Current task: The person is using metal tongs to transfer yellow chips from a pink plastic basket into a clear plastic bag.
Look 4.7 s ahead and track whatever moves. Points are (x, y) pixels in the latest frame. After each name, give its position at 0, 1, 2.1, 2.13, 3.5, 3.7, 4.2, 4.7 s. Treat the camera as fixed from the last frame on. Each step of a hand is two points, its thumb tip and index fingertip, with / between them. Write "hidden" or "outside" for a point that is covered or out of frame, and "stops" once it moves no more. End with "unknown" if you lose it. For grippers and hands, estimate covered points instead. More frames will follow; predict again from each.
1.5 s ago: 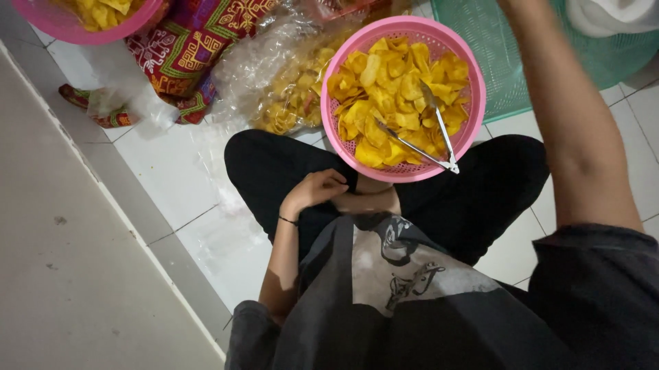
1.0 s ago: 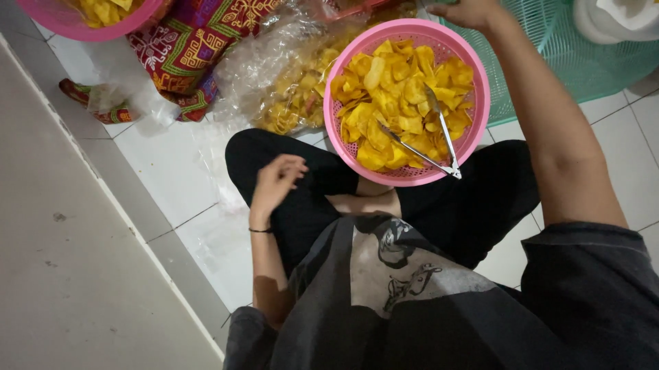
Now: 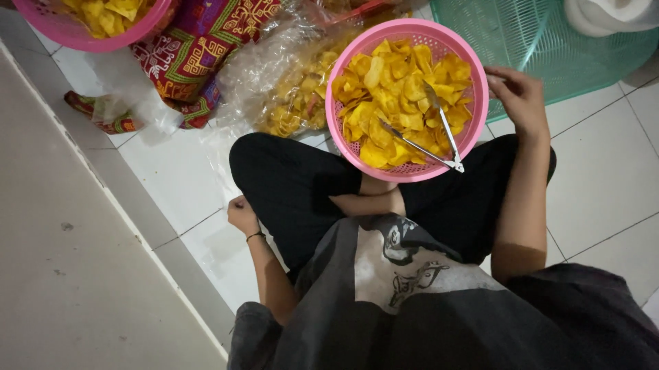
small clear plastic bag: hidden (226, 199) (213, 185) (212, 183) (388, 174) (388, 178) (386, 184) (386, 187)
left hand: (244, 197)/(245, 199) (230, 195)/(236, 191) (204, 200)/(199, 185) (204, 200)/(196, 180) (378, 158)/(386, 138) (376, 170)/(377, 128) (373, 172)/(387, 134) (370, 172)/(388, 138)
right hand: (490, 81)/(487, 69) (505, 104)/(502, 95) (503, 106)/(501, 98) (503, 106)/(501, 97) (421, 151)/(427, 115) (428, 156)/(441, 144) (430, 160)/(430, 154) (426, 173)/(429, 160)

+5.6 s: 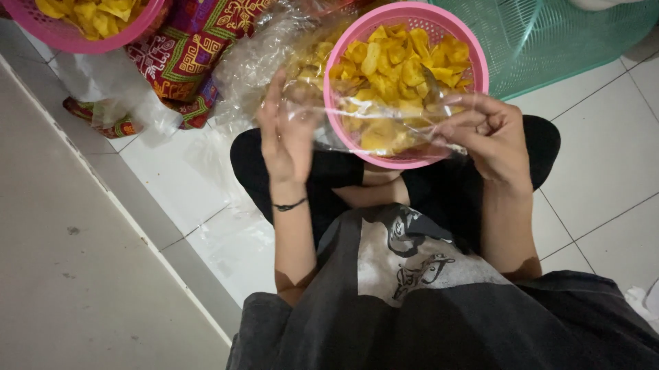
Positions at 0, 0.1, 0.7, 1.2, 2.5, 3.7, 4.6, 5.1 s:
small clear plastic bag: (366, 118) (366, 100) (362, 118) (361, 134) (352, 121) (352, 120) (350, 119) (324, 121)
left hand: (266, 112)/(281, 72) (262, 141)/(297, 73) (330, 114)/(316, 75) (315, 113)/(294, 84) (315, 101)/(284, 70) (316, 105)/(304, 77) (302, 103)/(280, 85) (276, 106)/(258, 95)
right hand: (449, 132)/(448, 98) (443, 132)/(443, 97) (386, 146)/(393, 131) (401, 149)/(402, 151) (400, 170)/(388, 150) (397, 177)/(381, 153) (415, 148)/(429, 131) (419, 149)/(446, 112)

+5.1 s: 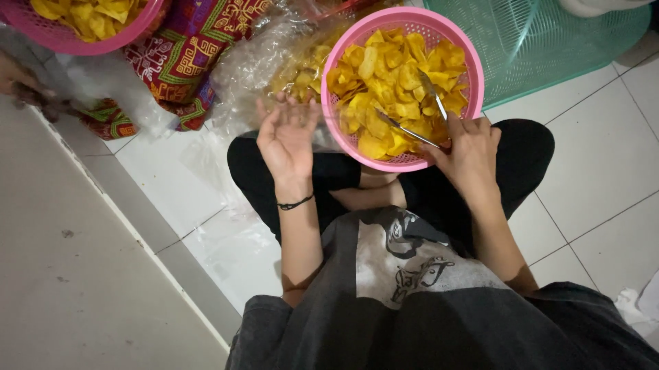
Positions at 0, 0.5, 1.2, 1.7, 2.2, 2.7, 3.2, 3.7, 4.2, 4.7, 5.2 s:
metal tongs: (429, 123) (415, 97) (433, 87) (481, 104) (470, 101) (487, 149) (445, 138) (418, 126) (447, 110) (435, 135) (436, 123)
small clear plastic bag: (324, 123) (307, 127) (306, 131) (318, 128) (330, 124) (352, 128) (362, 131) (366, 122) (344, 114) (334, 118) (333, 117)
small pale yellow chip: hidden hidden hidden (425, 76) (425, 71) (409, 155) (369, 139) (344, 107) (300, 107) (294, 108) (293, 109)
left hand: (276, 109)/(258, 97) (259, 113)/(243, 104) (262, 120)/(244, 106) (280, 116)/(263, 103) (289, 113)/(272, 101) (309, 98)/(307, 85) (334, 103)/(324, 70) (342, 105)/(325, 69) (305, 107)/(290, 92) (284, 104)/(276, 96) (275, 105)/(281, 93)
right hand: (418, 152)/(446, 116) (423, 108)/(427, 88) (458, 97)/(453, 71) (498, 118)/(499, 89) (481, 109)/(483, 89) (503, 164)/(506, 131) (476, 135)/(470, 115) (443, 130)/(437, 114) (477, 127)/(477, 104) (453, 146)/(443, 126) (456, 125)/(445, 114)

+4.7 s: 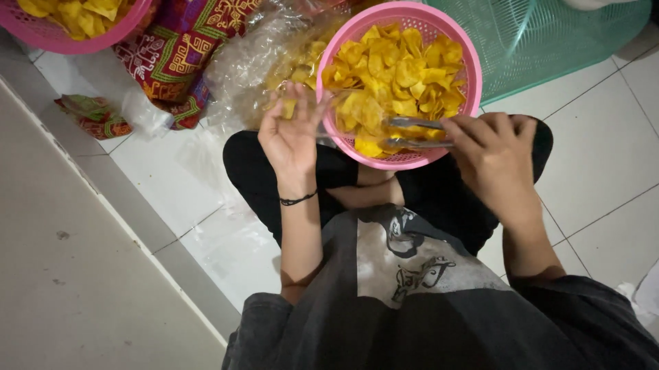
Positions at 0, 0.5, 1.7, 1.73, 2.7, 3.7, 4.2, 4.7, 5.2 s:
metal tongs: (430, 133) (433, 120) (496, 121) (490, 122) (465, 121) (453, 134) (435, 131) (431, 128) (404, 134)
small clear plastic bag: (329, 116) (328, 116) (337, 111) (337, 111) (345, 113) (351, 117) (361, 124) (366, 123) (365, 113)
small pale yellow chip: (289, 107) (288, 107) (293, 103) (293, 103) (300, 104) (310, 98) (321, 97) (327, 96) (321, 81)
long yellow chip: hidden hidden (405, 118) (401, 119) (379, 118) (364, 121) (354, 122) (353, 121) (337, 103)
left hand: (278, 103)/(271, 95) (270, 104)/(275, 92) (276, 106)/(280, 98) (276, 106)/(279, 98) (285, 104)/(283, 89) (296, 98)/(299, 85) (307, 99)/(307, 73) (316, 97)/(315, 69) (348, 93)/(341, 70)
right hand: (450, 143)/(439, 122) (452, 122)/(441, 110) (513, 144)/(535, 116) (510, 142)/(530, 116) (489, 137)/(501, 116) (498, 130)/(498, 127) (471, 133)/(466, 121) (468, 132)/(459, 118) (437, 147)/(431, 129)

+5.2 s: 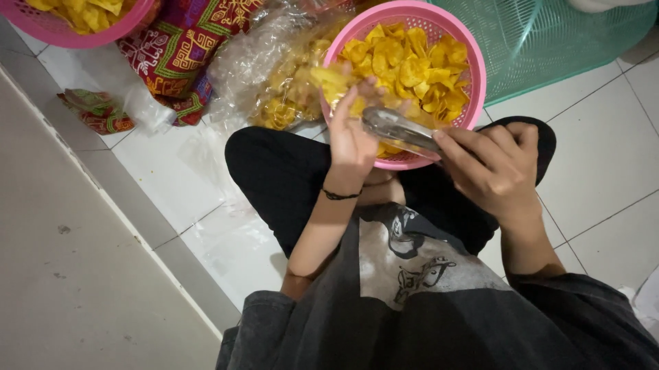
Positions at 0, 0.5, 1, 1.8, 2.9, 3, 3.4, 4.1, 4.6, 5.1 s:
metal tongs: (410, 133) (411, 132) (510, 112) (433, 135) (486, 132) (477, 132) (433, 126) (420, 121) (424, 128) (432, 123)
small clear plastic bag: (371, 111) (372, 111) (349, 110) (344, 108) (351, 109) (353, 109) (367, 116) (363, 109) stops
small pale yellow chip: (326, 78) (329, 82) (293, 93) (289, 93) (297, 95) (298, 95) (319, 88) (312, 83) stops
long yellow chip: (343, 101) (346, 103) (311, 104) (307, 107) (316, 107) (318, 107) (337, 104) (329, 100) stops
bright yellow chip: hidden hidden hidden hidden (419, 119) (411, 120) (374, 114) (363, 104) (364, 113) (362, 106)
left hand: (354, 91)/(347, 68) (319, 87)/(333, 65) (278, 96)/(299, 76) (276, 97)/(285, 85) (280, 100)/(300, 79) (283, 99)/(302, 79) (305, 95)/(322, 72) (304, 94)/(321, 66) (310, 95)/(316, 67) (311, 93)/(324, 70)
right hand: (443, 147)/(437, 128) (443, 144)/(435, 127) (534, 131)/(545, 105) (454, 147)/(449, 126) (538, 125)/(532, 137) (523, 126)/(519, 135) (468, 131)/(464, 126) (452, 135)/(450, 129) (458, 138)/(455, 124) (474, 131)/(464, 127)

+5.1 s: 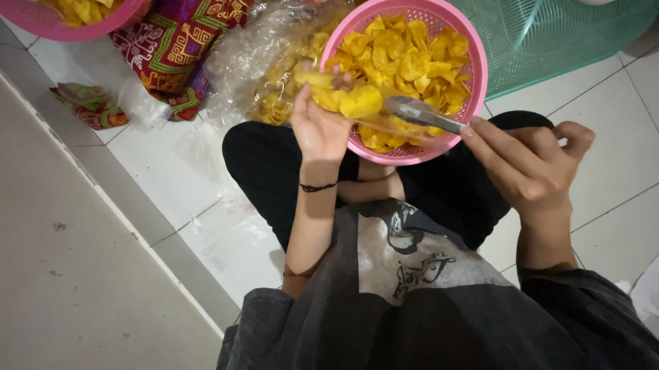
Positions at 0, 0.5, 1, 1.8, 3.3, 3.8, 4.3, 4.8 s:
metal tongs: (432, 118) (421, 116) (419, 114) (503, 114) (517, 118) (495, 112) (489, 109) (462, 101)
small clear plastic bag: (366, 106) (370, 107) (372, 107) (349, 96) (345, 106) (353, 99) (358, 93) (385, 87)
small pale yellow chip: (313, 78) (323, 72) (325, 72) (288, 86) (280, 100) (290, 89) (297, 80) (327, 65)
long yellow chip: (328, 99) (338, 96) (342, 97) (306, 97) (303, 107) (312, 100) (318, 92) (349, 81)
bright yellow chip: (361, 102) (360, 98) (354, 94) (313, 92) (309, 103) (317, 96) (323, 88) (355, 77)
round yellow chip: hidden hidden hidden hidden (438, 96) (422, 101) (415, 100) (395, 84)
left hand: (309, 88)/(323, 65) (325, 88)/(337, 57) (331, 87)/(338, 56) (288, 90)/(301, 65) (288, 105)/(293, 81) (295, 97)/(305, 71) (301, 88)/(310, 62) (333, 77)/(333, 45)
right hand: (475, 127)/(464, 122) (456, 129)/(452, 120) (453, 127)/(448, 119) (519, 130)/(531, 113) (544, 140)/(560, 114) (519, 132)/(529, 110) (521, 126)/(530, 106) (488, 120)/(502, 103)

